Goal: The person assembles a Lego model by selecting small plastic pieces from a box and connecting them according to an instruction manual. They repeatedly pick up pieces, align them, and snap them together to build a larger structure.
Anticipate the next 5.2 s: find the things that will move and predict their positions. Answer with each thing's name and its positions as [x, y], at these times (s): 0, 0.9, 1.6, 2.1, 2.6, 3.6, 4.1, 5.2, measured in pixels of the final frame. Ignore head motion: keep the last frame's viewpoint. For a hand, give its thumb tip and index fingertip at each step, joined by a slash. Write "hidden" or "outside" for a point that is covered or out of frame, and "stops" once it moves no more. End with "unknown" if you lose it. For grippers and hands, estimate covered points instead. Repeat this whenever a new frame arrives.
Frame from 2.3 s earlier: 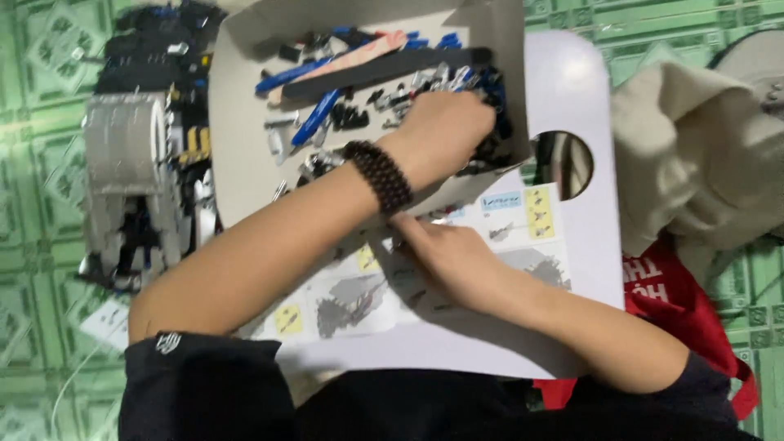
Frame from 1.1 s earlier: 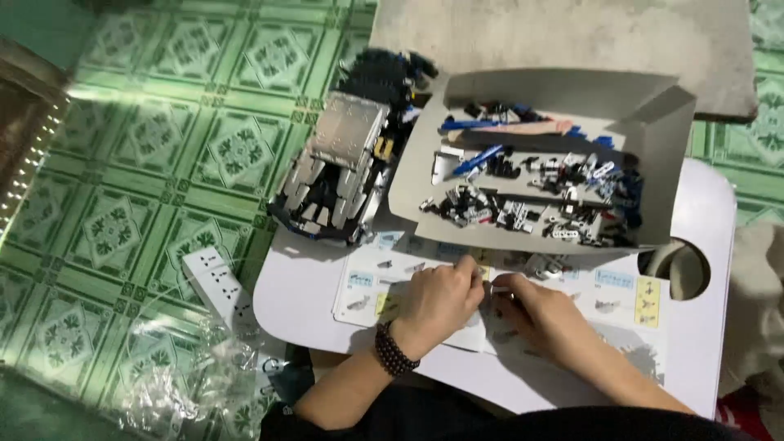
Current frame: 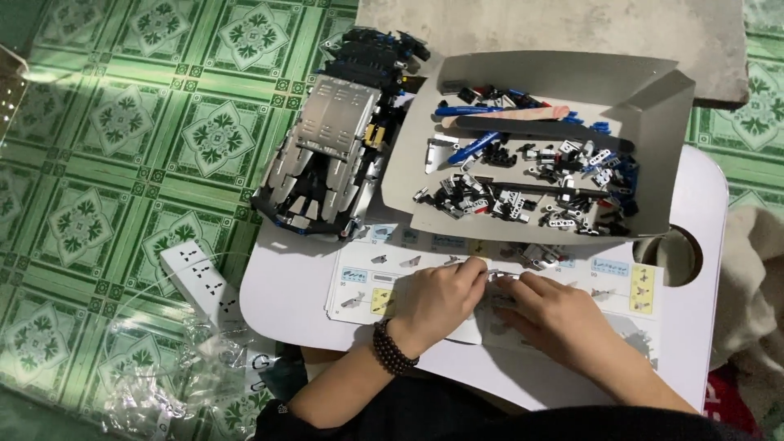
left hand: [477, 275]/[478, 271] [478, 270]/[481, 266] [323, 192]/[326, 179] [335, 190]/[345, 182] [341, 178]/[349, 173] [350, 177]/[354, 172] [345, 166]/[350, 163] [504, 172]/[516, 161]
right hand: [512, 314]/[503, 284] [520, 277]/[519, 276] [522, 245]/[525, 223] [479, 280]/[480, 264] [486, 274]/[478, 276] [499, 285]/[480, 265] [490, 275]/[480, 261] [498, 286]/[488, 267]

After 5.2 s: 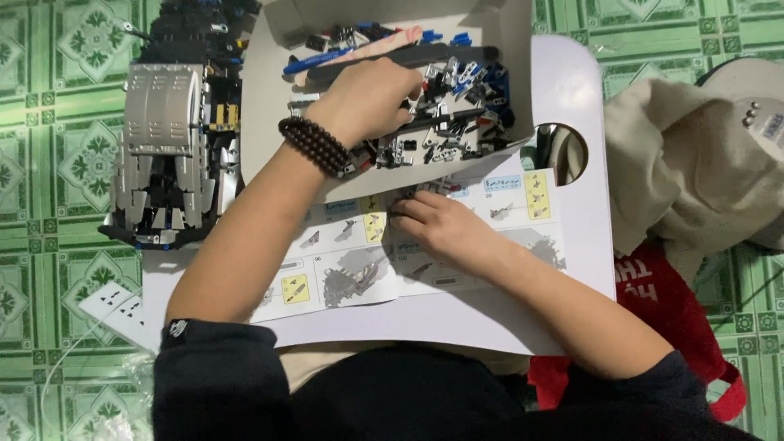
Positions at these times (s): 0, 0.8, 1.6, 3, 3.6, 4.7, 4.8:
left hand: [399, 109]/[408, 94] [418, 78]/[424, 70] [403, 77]/[414, 68] [277, 200]/[291, 183] [354, 206]/[327, 147] [290, 200]/[287, 186] [281, 214]/[281, 197]
right hand: [417, 233]/[401, 216] [416, 231]/[408, 218] [417, 230]/[406, 217] [393, 220]/[385, 220] [398, 223]/[387, 218] [409, 233]/[384, 214] [409, 232]/[384, 214]

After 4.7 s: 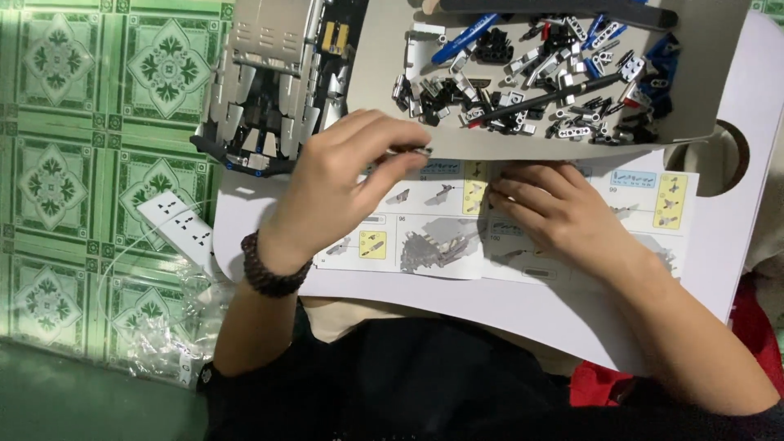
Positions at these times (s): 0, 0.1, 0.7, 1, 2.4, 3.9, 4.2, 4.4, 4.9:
small dark Lego pin: [423, 151] [409, 159] [414, 180] [494, 273] [485, 263] hidden hidden hidden hidden
small silver Lego connector: hidden hidden [496, 191] [507, 271] [493, 264] [502, 213] [499, 208] [500, 209] [494, 204]
left hand: [423, 160]/[427, 143] [407, 173]/[416, 154] [411, 194]/[422, 176] [486, 284]/[488, 263] [485, 271]/[474, 260] [479, 271]/[479, 268] [439, 394]/[437, 397] [470, 401]/[497, 396] [469, 414]/[461, 432]
right hand: [516, 217]/[493, 191] [516, 217]/[493, 191] [511, 206]/[502, 208] [504, 275]/[505, 259] [509, 274]/[500, 257] [525, 226]/[517, 211] [520, 229]/[510, 207] [520, 224]/[512, 204] [535, 205]/[526, 193]

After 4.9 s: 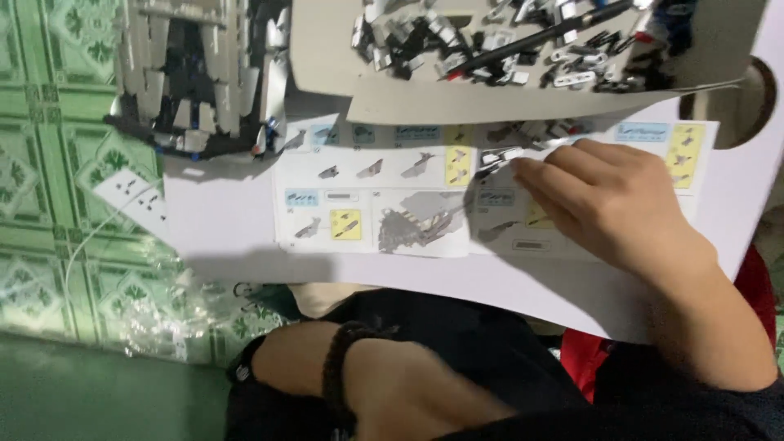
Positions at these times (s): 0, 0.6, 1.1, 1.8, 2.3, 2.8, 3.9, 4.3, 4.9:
small silver Lego connector: [486, 173] [497, 186] [495, 184] [495, 186] [497, 191] [489, 195] hidden hidden hidden
left hand: outside [480, 352]/[522, 363] [482, 323]/[514, 328] [485, 315]/[508, 316] [484, 309]/[509, 308] [490, 310]/[508, 310] [395, 148]/[402, 119] [424, 21]/[446, 3] [477, 6]/outside
right hand: [536, 172]/[525, 159] [534, 205]/[518, 187] [526, 206]/[509, 189] [525, 207]/[508, 188] [525, 202]/[517, 184] [520, 212]/[500, 189] [515, 234]/[508, 210] [537, 218]/[536, 194] [552, 194]/[578, 127]

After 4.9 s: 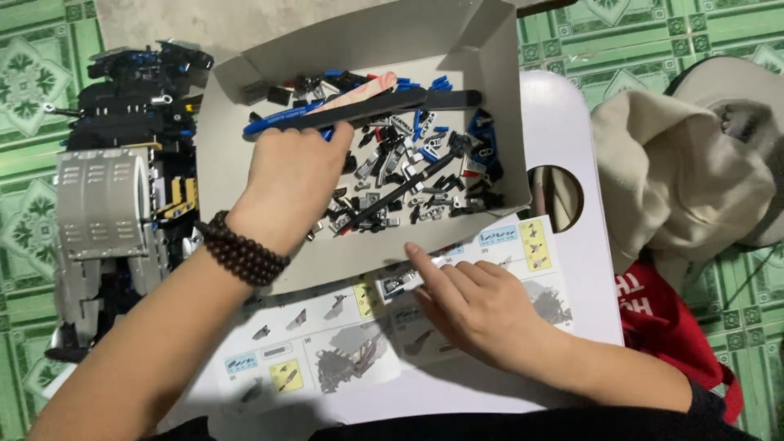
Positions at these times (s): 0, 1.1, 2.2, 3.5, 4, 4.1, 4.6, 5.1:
pink patterned nail file: [345, 98] [345, 98] [345, 98] [345, 98] [374, 79] [359, 91] [343, 112] [352, 146]
black nail file: [370, 107] [370, 107] [370, 107] [370, 107] [386, 95] [376, 104] [374, 171] [374, 171]
blue-handled cutters: [284, 120] [284, 120] [284, 120] [284, 120] [257, 126] [269, 129] [327, 146] [314, 148]
left hand: [331, 162]/[336, 120] [377, 213]/[377, 209] [291, 269]/[300, 256] [409, 151]/[427, 138] [351, 115]/[356, 97] [327, 121]/[331, 104] [309, 158]/[311, 149] [253, 136]/[265, 122]
right hand: [422, 288]/[415, 241] [430, 279]/[420, 237] [417, 314]/[404, 308] [413, 323]/[401, 308] [416, 327]/[397, 306] [416, 327]/[398, 306] [414, 333]/[404, 318] [418, 333]/[398, 311]

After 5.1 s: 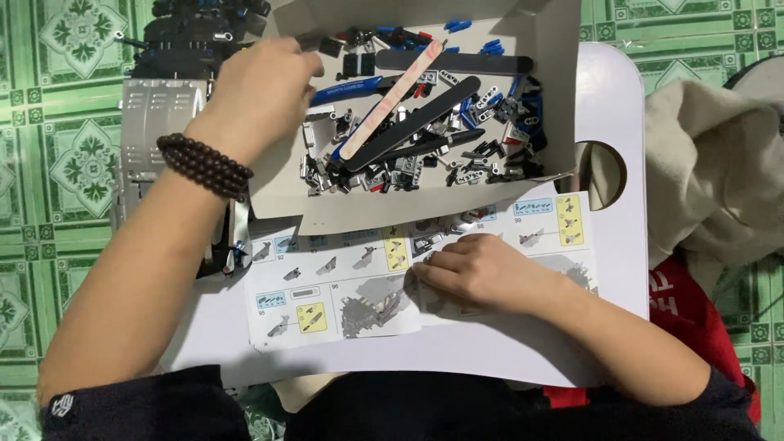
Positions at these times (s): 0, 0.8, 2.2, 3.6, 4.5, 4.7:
pink patterned nail file: [392, 100] [392, 100] [388, 87] hidden [346, 105] [346, 105]
blue-handled cutters: [355, 104] [355, 104] [353, 91] [314, 110] stops
left hand: [299, 86]/[311, 74] [313, 170]/[316, 176] [315, 114]/[324, 92] [327, 199]/[333, 191] [405, 237]/[408, 235] [407, 232]/[405, 232]
right hand: [437, 291]/[420, 268] [437, 282]/[424, 269] [443, 293]/[428, 272] [446, 264]/[429, 250] [528, 438]/[541, 426] [503, 356]/[510, 364]

